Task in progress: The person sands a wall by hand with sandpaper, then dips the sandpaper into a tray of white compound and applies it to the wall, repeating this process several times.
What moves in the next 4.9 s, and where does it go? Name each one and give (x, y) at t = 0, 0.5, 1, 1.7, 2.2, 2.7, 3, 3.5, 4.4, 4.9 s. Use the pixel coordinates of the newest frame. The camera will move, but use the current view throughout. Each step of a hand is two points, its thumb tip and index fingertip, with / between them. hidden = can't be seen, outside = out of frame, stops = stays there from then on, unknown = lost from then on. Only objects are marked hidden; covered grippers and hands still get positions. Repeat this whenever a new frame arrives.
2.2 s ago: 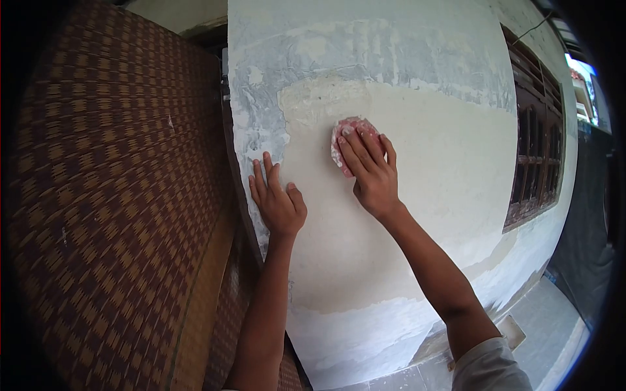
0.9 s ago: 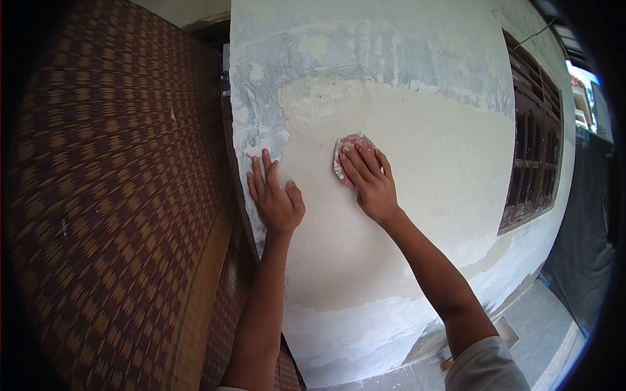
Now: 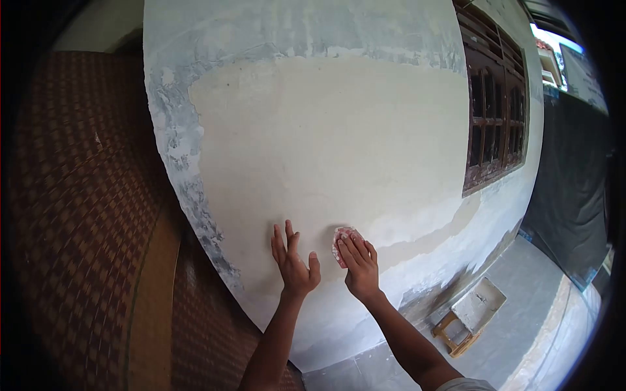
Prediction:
red compound-smeared sandpaper piece: (347, 246) (454, 305) (483, 314) (486, 297) (481, 297) (473, 310) (482, 302) (476, 306) (472, 303) (478, 306)
left hand: (313, 252)/(296, 232) (439, 309)/(436, 291) (467, 317)/(469, 301) (467, 300)/(471, 292) (469, 298)/(476, 289) unknown
right hand: (349, 262)/(337, 243) (452, 311)/(455, 298) (482, 317)/(484, 309) (486, 299)/(487, 293) (480, 301)/(481, 294) (470, 314)/(472, 305) (481, 306)/(482, 299) (475, 309)/(476, 304) (470, 305)/(469, 301) (477, 309)/(477, 303)

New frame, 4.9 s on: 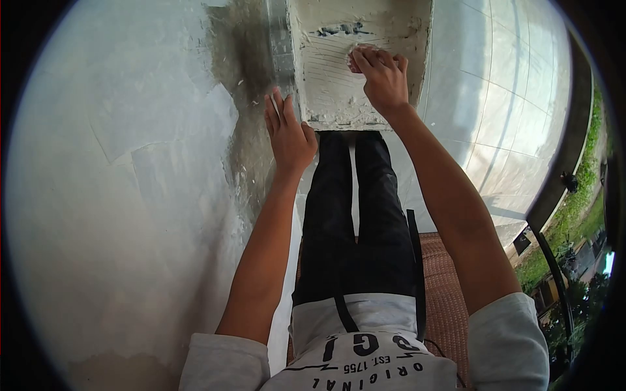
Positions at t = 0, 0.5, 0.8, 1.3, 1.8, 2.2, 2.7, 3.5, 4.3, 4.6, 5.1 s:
red compound-smeared sandpaper piece: (364, 60) (377, 101) (385, 193) outside outside outside outside outside outside outside outside
left hand: (303, 123)/(289, 94) (288, 142)/(256, 108) (291, 265)/(214, 278) outside outside outside outside stops
right hand: (371, 69)/(354, 55) (381, 99)/(366, 86) (415, 186)/(360, 149) outside outside outside outside outside outside outside outside

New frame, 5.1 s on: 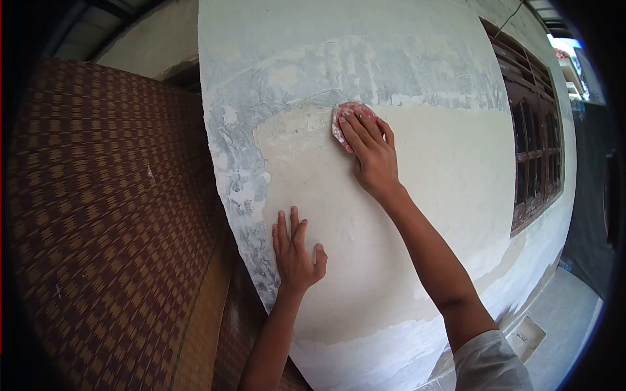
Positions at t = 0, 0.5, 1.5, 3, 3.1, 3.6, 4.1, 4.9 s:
red compound-smeared sandpaper piece: (356, 127) (356, 133) (369, 133) (373, 196) (373, 165) (371, 198) (374, 197) (368, 146)
right hand: (361, 147)/(343, 120) (362, 155)/(344, 130) (370, 154)/(355, 127) (373, 211)/(356, 194) (375, 184)/(358, 163) (369, 216)/(352, 199) (375, 213)/(361, 194) (370, 166)/(354, 142)

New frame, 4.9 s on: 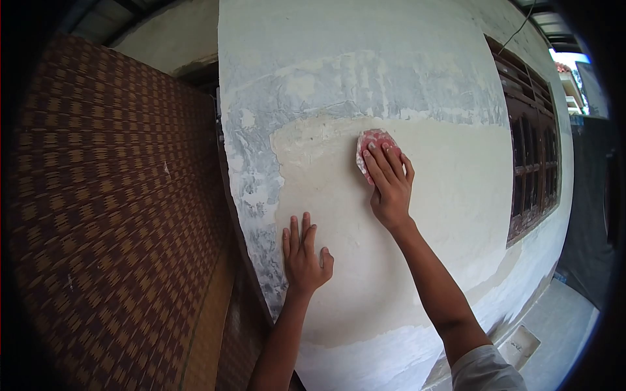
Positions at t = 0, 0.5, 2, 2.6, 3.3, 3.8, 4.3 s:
red compound-smeared sandpaper piece: (379, 156) (410, 244) (532, 336) (520, 347) (514, 353) stops
left hand: (323, 247)/(312, 223) (351, 261)/(339, 236) (511, 342)/(519, 330) (502, 352)/(510, 344) stops
right hand: (379, 175)/(365, 153) (413, 260)/(404, 243) (531, 342)/(533, 335) (517, 350)/(520, 344) (510, 355)/(514, 351) stops

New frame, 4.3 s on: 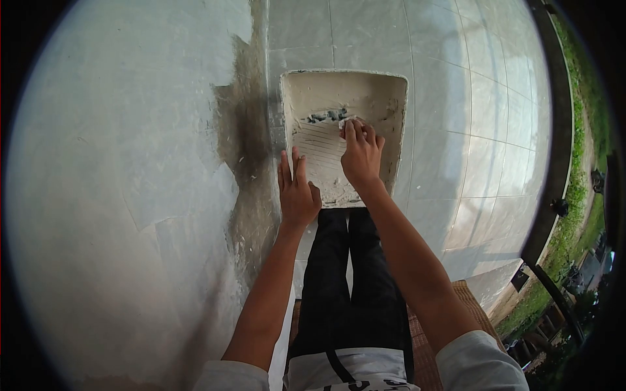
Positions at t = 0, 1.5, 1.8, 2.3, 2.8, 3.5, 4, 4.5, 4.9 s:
red compound-smeared sandpaper piece: (352, 129) (351, 124) (342, 164) (332, 176) (349, 201) hidden hidden hidden hidden
left hand: (308, 184)/(303, 156) (306, 182)/(299, 155) (308, 181)/(303, 153) (305, 203)/(300, 176) (288, 261)/(262, 244) unknown
right hand: (351, 143)/(347, 124) (354, 132)/(344, 122) (346, 171)/(335, 160) (330, 186)/(322, 173) (355, 195)/(341, 181) unknown

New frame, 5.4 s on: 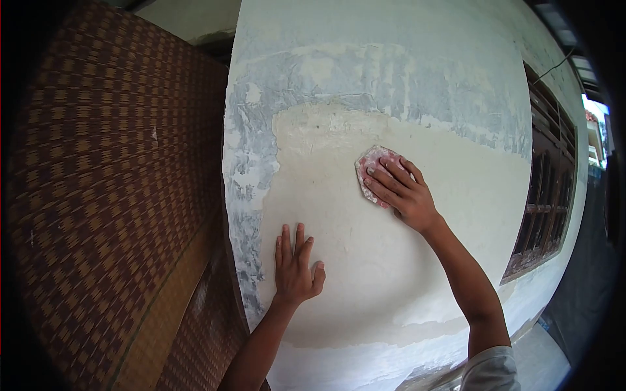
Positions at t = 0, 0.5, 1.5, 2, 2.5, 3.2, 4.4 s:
red compound-smeared sandpaper piece: (379, 175) (386, 186) (388, 190) (388, 178) (379, 164) (373, 166) (398, 205)
right hand: (391, 191)/(367, 180) (391, 201)/(373, 188) (389, 209)/(374, 186) (387, 197)/(374, 173) (379, 188)/(367, 159) (375, 186)/(362, 160) (398, 224)/(385, 205)

